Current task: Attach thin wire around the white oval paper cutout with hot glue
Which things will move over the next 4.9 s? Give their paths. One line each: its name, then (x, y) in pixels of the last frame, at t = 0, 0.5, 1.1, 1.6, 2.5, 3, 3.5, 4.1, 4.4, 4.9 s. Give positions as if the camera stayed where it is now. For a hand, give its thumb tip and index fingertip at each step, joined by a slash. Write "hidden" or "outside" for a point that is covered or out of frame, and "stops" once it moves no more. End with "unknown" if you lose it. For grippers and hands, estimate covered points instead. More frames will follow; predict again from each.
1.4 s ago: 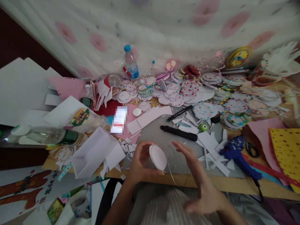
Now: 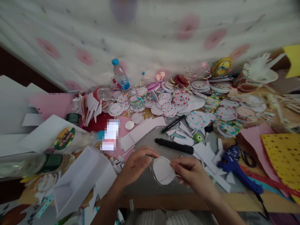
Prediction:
white oval paper cutout with thin wire attached: (164, 171) (144, 170) (175, 183) (175, 181) (176, 180) (170, 179) (170, 169) (167, 174) (167, 175) (165, 174)
left hand: (152, 161)/(159, 158) (136, 157)/(136, 160) (146, 157)/(145, 156) (120, 133)/(108, 127) (119, 127)/(115, 125) unknown
right hand: (169, 162)/(164, 165) (150, 168)/(146, 166) (183, 180)/(176, 178) (183, 178)/(176, 177) (184, 177)/(178, 175) (178, 177)/(173, 174) (179, 169)/(173, 167) (176, 176)/(171, 174) (177, 177)/(172, 174) (173, 174)/(168, 173)

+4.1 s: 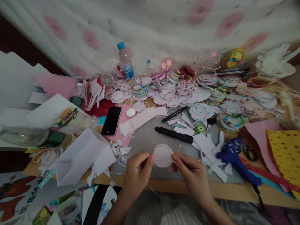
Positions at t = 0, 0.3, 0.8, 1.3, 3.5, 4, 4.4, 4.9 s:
white oval paper cutout with thin wire attached: (163, 156) (163, 156) (161, 155) (161, 158) (155, 154) stops
blue hot glue gun: (233, 156) (233, 156) (233, 156) (233, 156) hidden (184, 152) (182, 152) (180, 152)
left hand: (153, 155)/(151, 169) (157, 154)/(157, 167) (155, 152)/(156, 158) (153, 155)/(153, 163) (152, 150)/(148, 157) (152, 152)/(147, 159) stops

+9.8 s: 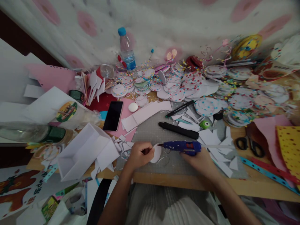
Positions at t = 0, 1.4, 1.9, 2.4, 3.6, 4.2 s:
white oval paper cutout with thin wire attached: (155, 153) (158, 148) stops
blue hot glue gun: (182, 147) (191, 150) (186, 154) (185, 153) (183, 153) (182, 154)
left hand: (153, 150)/(148, 156) (152, 145)/(148, 153) (153, 145)/(152, 151) stops
right hand: (182, 151)/(184, 154) (187, 155)/(184, 149) (186, 162)/(183, 149) (183, 160)/(180, 149) (183, 162)/(179, 152) (183, 163)/(179, 153)

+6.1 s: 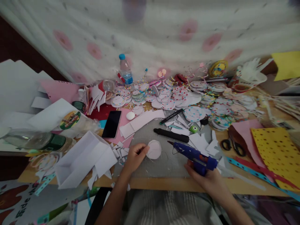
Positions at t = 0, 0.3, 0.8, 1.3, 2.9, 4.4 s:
white oval paper cutout with thin wire attached: (154, 149) (154, 149) (154, 149) (154, 148) (151, 139) (161, 152)
blue hot glue gun: (195, 156) (190, 156) (178, 149) (177, 148) (219, 143) (219, 143)
left hand: (148, 147)/(146, 154) (149, 147)/(147, 153) (148, 146)/(147, 153) (149, 146)/(148, 152) (151, 142)/(151, 147) (162, 159)/(162, 143)
right hand: (186, 164)/(189, 166) (183, 160)/(187, 164) (179, 157)/(182, 162) (180, 157)/(183, 161) (230, 155)/(234, 147) (179, 162)/(172, 161)

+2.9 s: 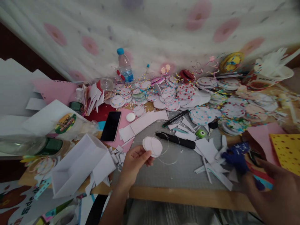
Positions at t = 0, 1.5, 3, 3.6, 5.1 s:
white oval paper cutout with thin wire attached: (152, 147) (163, 166) (163, 172) (164, 173) (159, 159)
left hand: (152, 151)/(151, 155) (164, 179)/(164, 154) (164, 190)/(163, 160) (167, 198)/(162, 161) (154, 157)/(165, 154)
right hand: (245, 168)/(250, 159) (184, 179)/(176, 180) (193, 183)/(177, 186) (189, 185)/(174, 187) (180, 173)/(177, 173)

